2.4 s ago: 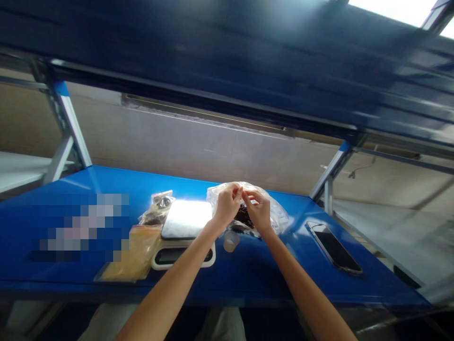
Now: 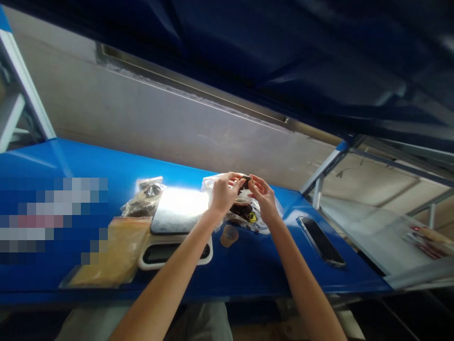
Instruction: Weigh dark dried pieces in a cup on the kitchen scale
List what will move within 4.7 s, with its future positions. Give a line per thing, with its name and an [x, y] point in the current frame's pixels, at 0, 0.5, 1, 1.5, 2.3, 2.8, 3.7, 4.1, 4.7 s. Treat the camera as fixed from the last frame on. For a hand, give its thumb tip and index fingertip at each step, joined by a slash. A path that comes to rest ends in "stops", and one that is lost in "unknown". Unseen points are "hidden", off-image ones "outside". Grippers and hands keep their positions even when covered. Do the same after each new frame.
right hand: [249, 182]/[248, 176] [254, 181]/[251, 181] [251, 179]/[246, 182] [257, 176]/[252, 179] [254, 181]/[253, 184] [253, 181]/[252, 185] [252, 181]/[249, 183] stops

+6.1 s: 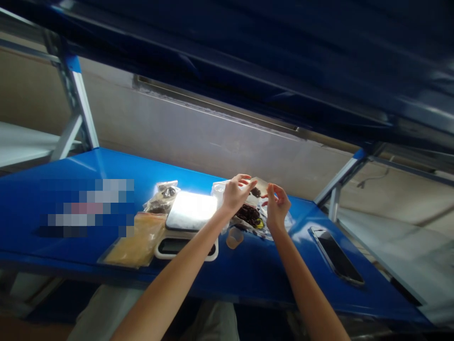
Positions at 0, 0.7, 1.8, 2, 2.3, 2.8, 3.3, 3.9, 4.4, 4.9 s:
small clear zip bag: [258, 190] [258, 188] [259, 188] [260, 186] [252, 183] [255, 185] [254, 188] [256, 184] [252, 185] [236, 167]
left hand: [256, 181]/[253, 180] [254, 186]/[258, 186] [248, 180]/[249, 180] [249, 181]/[248, 182] [245, 182]/[245, 184] [247, 183]/[247, 185] [249, 186]/[249, 187] [249, 182]/[247, 183] [247, 185]/[247, 187] [231, 173]/[230, 173]
right hand: [270, 184]/[267, 186] [263, 185]/[261, 186] [273, 184]/[270, 186] [271, 183]/[267, 186] [263, 182]/[257, 182] [257, 185]/[254, 186] [258, 186]/[255, 187] [261, 186]/[258, 186] [259, 185]/[257, 186] [248, 190]/[248, 187]

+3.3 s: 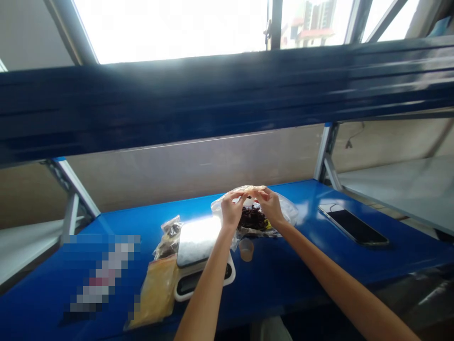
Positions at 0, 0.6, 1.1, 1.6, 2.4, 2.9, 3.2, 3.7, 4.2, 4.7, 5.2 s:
small clear zip bag: [251, 192] [252, 187] [249, 190] [228, 180] [239, 181] [240, 181] [239, 181] [229, 179] [242, 190] [247, 189] [249, 202]
left hand: [246, 192]/[247, 193] [244, 189]/[243, 190] [244, 192]/[244, 194] [225, 187]/[225, 188] [241, 187]/[238, 183] [239, 186]/[244, 185] [236, 186]/[242, 183] [224, 186]/[231, 181] [234, 192]/[233, 181] [240, 185]/[240, 186] [239, 185]/[242, 190]
right hand: [253, 189]/[253, 191] [256, 188]/[255, 188] [254, 188]/[254, 189] [245, 197]/[244, 194] [248, 195]/[246, 188] [245, 198]/[241, 190] [244, 199]/[242, 193] [247, 197]/[244, 194] [245, 198]/[244, 194] [249, 190]/[247, 191] [252, 189]/[249, 192]

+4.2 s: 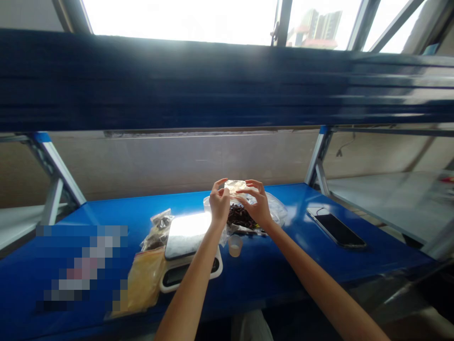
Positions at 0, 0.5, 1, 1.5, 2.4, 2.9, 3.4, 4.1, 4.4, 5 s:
small clear zip bag: [236, 188] [241, 188] [242, 200] [239, 200] [241, 203] [238, 203] [236, 203] [233, 203] [234, 205] [238, 203]
left hand: [228, 189]/[227, 179] [234, 183]/[234, 184] [233, 183]/[236, 188] [232, 184]/[235, 190] [238, 185]/[239, 189] [238, 185]/[238, 189] [232, 185]/[231, 189] [226, 183]/[230, 188] [225, 184]/[230, 191] [238, 187]/[238, 189]
right hand: [238, 196]/[237, 192] [243, 188]/[240, 189] stops

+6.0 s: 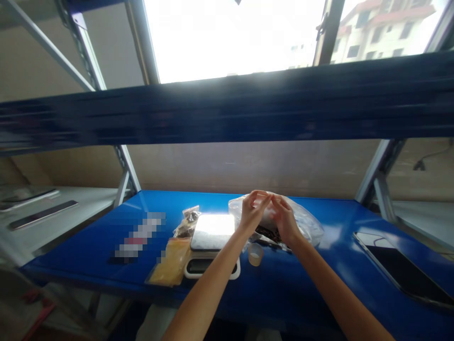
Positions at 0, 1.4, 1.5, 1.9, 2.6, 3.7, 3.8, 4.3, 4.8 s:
small clear zip bag: [265, 208] [169, 253] [171, 253] [176, 254] [176, 254] hidden hidden hidden hidden
small clear zip bag of dark dried pieces: [192, 215] [192, 215] [192, 215] [192, 215] [194, 214] [241, 211] [243, 216] [266, 192] [269, 201]
left hand: [271, 194]/[270, 197] [168, 240]/[158, 228] [169, 238]/[161, 227] [171, 237]/[171, 228] [198, 217]/[201, 212] [235, 204]/[239, 207] [243, 211]/[241, 211] [272, 188]/[268, 187] [272, 189]/[269, 201]
right hand: [271, 196]/[270, 202] [303, 188]/[279, 189] [304, 188]/[280, 189] [304, 187]/[281, 188] [301, 187]/[280, 188] [254, 205]/[254, 212] [254, 204]/[254, 212] [267, 198]/[263, 191] [268, 198]/[263, 193]

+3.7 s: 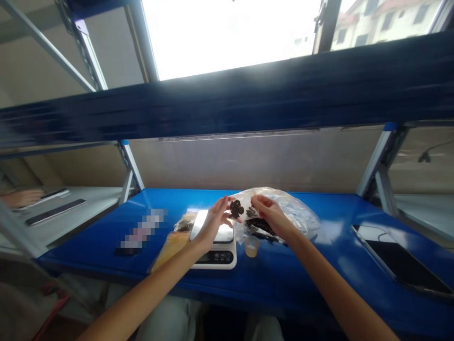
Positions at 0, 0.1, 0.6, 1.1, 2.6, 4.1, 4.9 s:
small clear zip bag of dark dried pieces: [239, 206] [242, 211] [264, 187] [267, 196] [267, 196] [272, 189] [267, 195]
left hand: [233, 199]/[238, 202] [240, 206]/[239, 206] [269, 183]/[265, 183] [269, 184]/[267, 196] [268, 200]/[263, 206] [253, 185]/[257, 181] [258, 186]/[260, 188]
right hand: [251, 200]/[253, 207] [252, 199]/[252, 207] [264, 193]/[262, 186] [266, 193]/[262, 189] [273, 192]/[272, 192] [283, 186]/[283, 186] [276, 190]/[274, 191]

